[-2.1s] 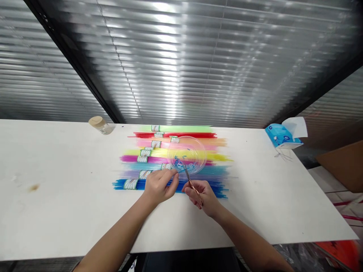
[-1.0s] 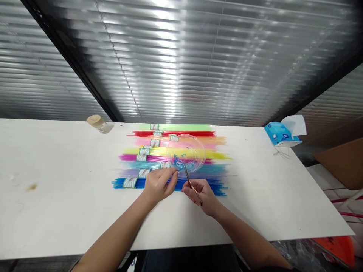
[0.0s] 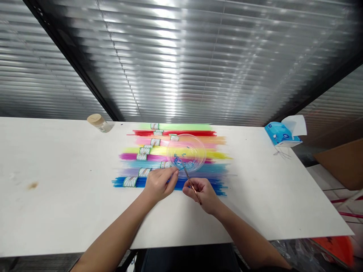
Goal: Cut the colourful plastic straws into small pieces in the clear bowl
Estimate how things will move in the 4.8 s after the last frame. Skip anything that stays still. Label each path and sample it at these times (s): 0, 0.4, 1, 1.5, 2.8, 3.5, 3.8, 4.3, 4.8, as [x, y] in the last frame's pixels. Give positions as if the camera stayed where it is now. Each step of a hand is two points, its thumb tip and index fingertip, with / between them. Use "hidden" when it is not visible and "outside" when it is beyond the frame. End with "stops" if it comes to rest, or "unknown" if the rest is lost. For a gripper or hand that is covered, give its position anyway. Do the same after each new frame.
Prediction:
right hand: [181, 189]/[188, 194] [181, 190]/[188, 195] [182, 190]/[189, 196] [181, 191]/[189, 196] [185, 182]/[192, 193] [184, 185]/[194, 193] [184, 184]/[194, 193] [184, 182]/[192, 190] [185, 181]/[192, 191]

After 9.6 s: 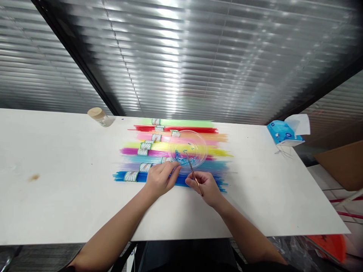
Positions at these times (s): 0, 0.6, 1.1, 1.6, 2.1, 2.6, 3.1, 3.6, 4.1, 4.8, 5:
right hand: [184, 179]/[190, 185] [182, 187]/[188, 188] [183, 183]/[188, 187] [183, 182]/[189, 187] [183, 182]/[190, 187] [183, 182]/[189, 187] [184, 181]/[189, 187] [184, 181]/[190, 186] [183, 181]/[189, 187] [182, 184]/[187, 189] [181, 185]/[187, 189]

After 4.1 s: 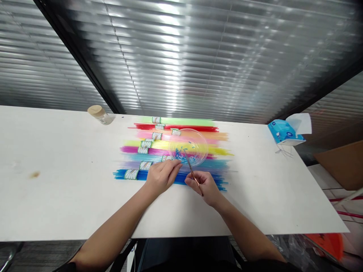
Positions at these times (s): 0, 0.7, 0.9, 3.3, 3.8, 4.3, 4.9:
rose-gold metal scissors: [193, 175] [191, 177] [191, 176] hidden hidden [306, 183] [230, 139]

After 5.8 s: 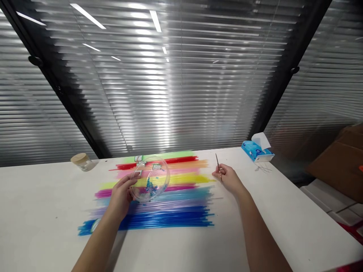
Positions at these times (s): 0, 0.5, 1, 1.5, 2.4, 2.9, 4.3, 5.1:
rose-gold metal scissors: [219, 168] [214, 171] [209, 160] [196, 150] [258, 154] [211, 170] [171, 210] [171, 204]
clear plastic bowl: [150, 179] [148, 179] [153, 182] [158, 187] [163, 185] [168, 181] stops
left hand: [140, 180]/[139, 174] [139, 179]/[139, 173] [143, 179]/[143, 175] [146, 179]/[146, 178] [149, 179]/[149, 180] [152, 196]/[151, 193] [152, 188]/[154, 188] [155, 193]/[157, 193]
right hand: [212, 173]/[217, 174] [207, 175]/[213, 174] [204, 160]/[206, 161] [194, 152]/[197, 153] [252, 155]/[255, 154] [202, 175]/[208, 173] [158, 212]/[165, 229] [158, 206]/[164, 222]

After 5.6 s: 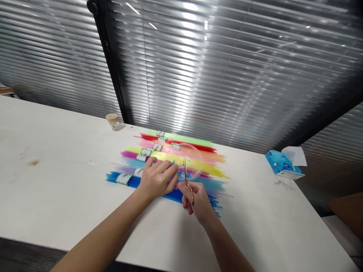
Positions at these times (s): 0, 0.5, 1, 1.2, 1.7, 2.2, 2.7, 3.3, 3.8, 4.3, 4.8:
right hand: [177, 181]/[176, 194] [177, 181]/[180, 196] [177, 181]/[180, 197] [178, 180]/[183, 199] [178, 180]/[177, 196] [177, 181]/[177, 197] [177, 181]/[177, 196] [177, 182]/[178, 198] stops

